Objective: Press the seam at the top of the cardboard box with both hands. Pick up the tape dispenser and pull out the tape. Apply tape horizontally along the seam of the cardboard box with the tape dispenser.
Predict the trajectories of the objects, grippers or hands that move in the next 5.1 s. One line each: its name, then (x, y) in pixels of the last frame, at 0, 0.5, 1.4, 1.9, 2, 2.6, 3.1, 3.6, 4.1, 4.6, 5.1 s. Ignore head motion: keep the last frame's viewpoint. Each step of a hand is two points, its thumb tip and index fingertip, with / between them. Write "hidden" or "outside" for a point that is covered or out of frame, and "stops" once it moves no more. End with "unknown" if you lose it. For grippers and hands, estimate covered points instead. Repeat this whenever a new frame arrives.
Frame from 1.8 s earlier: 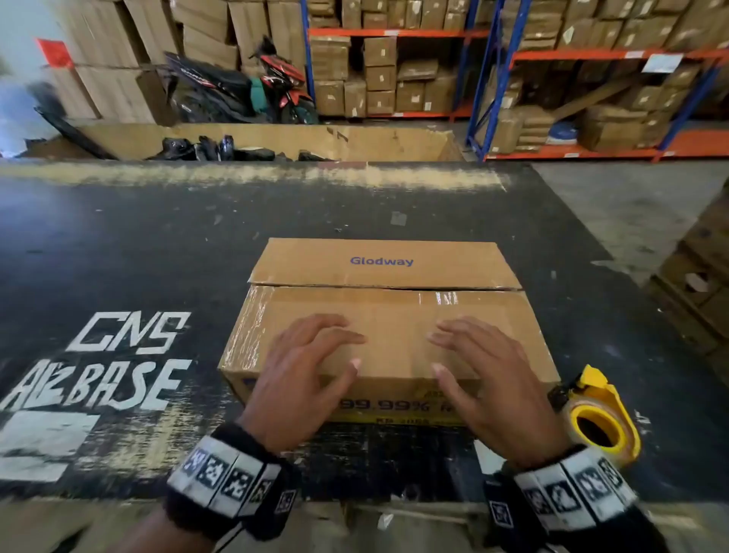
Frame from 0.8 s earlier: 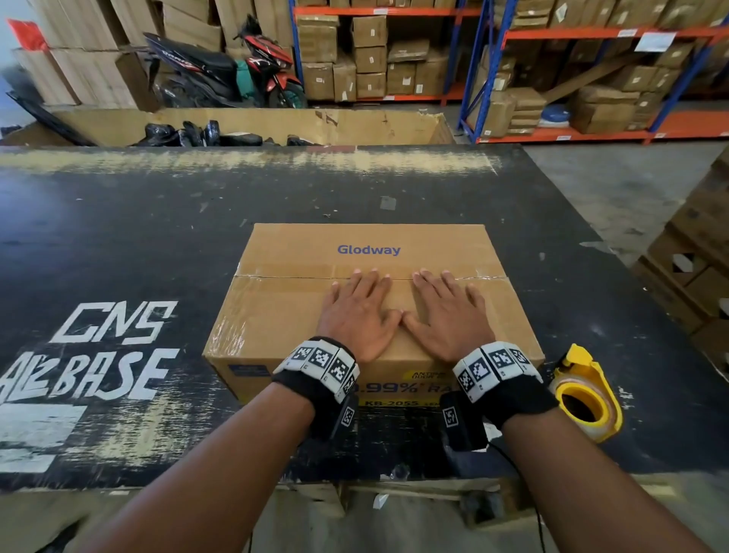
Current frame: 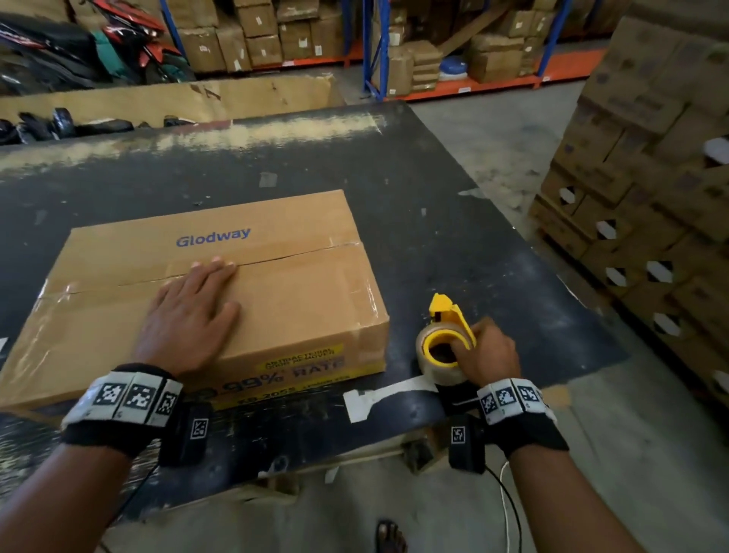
yellow tape dispenser: (445, 337) (404, 213) (208, 213) outside outside outside outside outside (266, 229) (285, 214) (311, 207)
left hand: (235, 300)/(233, 264) (236, 298)/(234, 262) (79, 321)/(77, 280) outside/(10, 273) outside outside (65, 337)/(64, 326) (63, 323)/(43, 276) (62, 321)/(42, 275) (144, 296)/(141, 262) (265, 286)/(239, 241)
right hand: (456, 343)/(469, 339) (401, 207)/(413, 169) (249, 230)/(223, 192) (47, 261)/(26, 215) (50, 262)/(30, 216) (59, 268)/(44, 229) (58, 276)/(43, 243) (58, 274)/(51, 241) (316, 262)/(279, 225) (316, 235)/(283, 208) (319, 221)/(290, 205)

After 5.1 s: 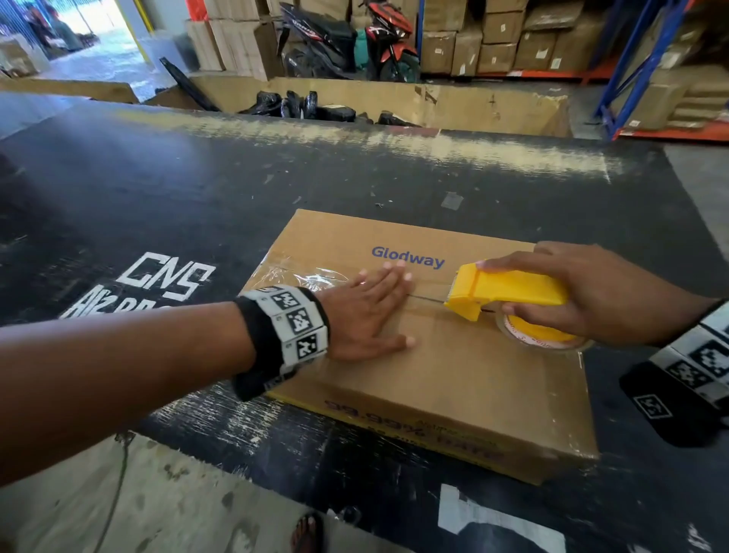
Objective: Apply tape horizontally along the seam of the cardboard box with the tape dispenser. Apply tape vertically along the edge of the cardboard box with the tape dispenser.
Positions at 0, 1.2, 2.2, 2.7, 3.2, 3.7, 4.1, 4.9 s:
yellow tape dispenser: (515, 300) (715, 376) (721, 395) (616, 321) (590, 310) (582, 311) outside outside
left hand: (413, 337)/(406, 274) (476, 344)/(467, 286) (648, 240)/(669, 223) (566, 220)/(577, 214) (549, 246)/(557, 243) (546, 276)/(569, 254) (549, 288)/(572, 262) (601, 409)/(663, 361)
right hand: (510, 306)/(479, 266) (692, 375)/(654, 333) (687, 413)/outside (580, 308)/(660, 265) (560, 302)/(623, 269) (553, 304)/(612, 271) (575, 550)/(642, 499) outside

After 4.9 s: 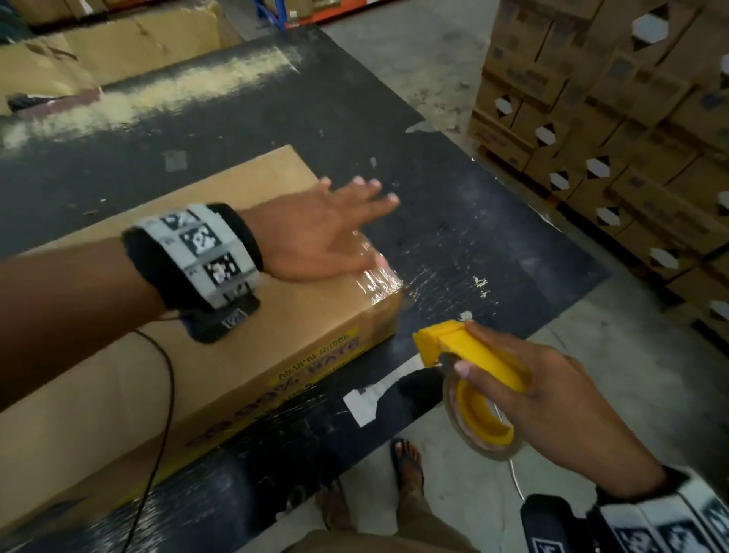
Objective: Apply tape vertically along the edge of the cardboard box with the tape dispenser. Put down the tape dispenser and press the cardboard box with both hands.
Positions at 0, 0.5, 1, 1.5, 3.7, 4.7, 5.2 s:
yellow tape dispenser: (475, 379) (502, 290) (378, 293) outside outside outside (431, 397)
left hand: (380, 254)/(392, 189) (422, 216)/(429, 198) (301, 215)/(310, 192) outside outside (15, 538)/(43, 452) (330, 394)/(343, 328)
right hand: (460, 368)/(459, 321) (490, 326)/(516, 240) (374, 350)/(399, 223) outside outside outside/(175, 533) (442, 392)/(459, 339)

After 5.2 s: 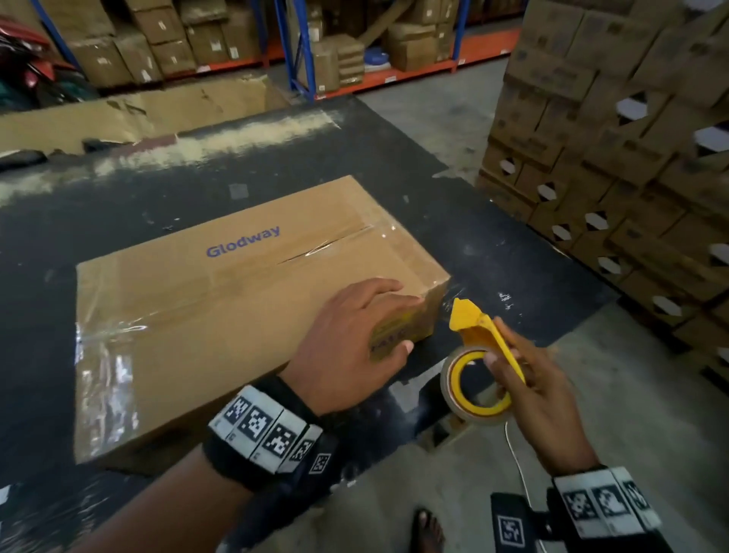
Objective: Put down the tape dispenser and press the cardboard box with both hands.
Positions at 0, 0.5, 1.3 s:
yellow tape dispenser: (481, 360) (479, 305) (487, 299)
left hand: (406, 345)/(415, 297) (422, 304)/(444, 264) (129, 410)/(116, 370)
right hand: (490, 356)/(499, 319) (483, 295)/(473, 297) (376, 288)/(378, 257)

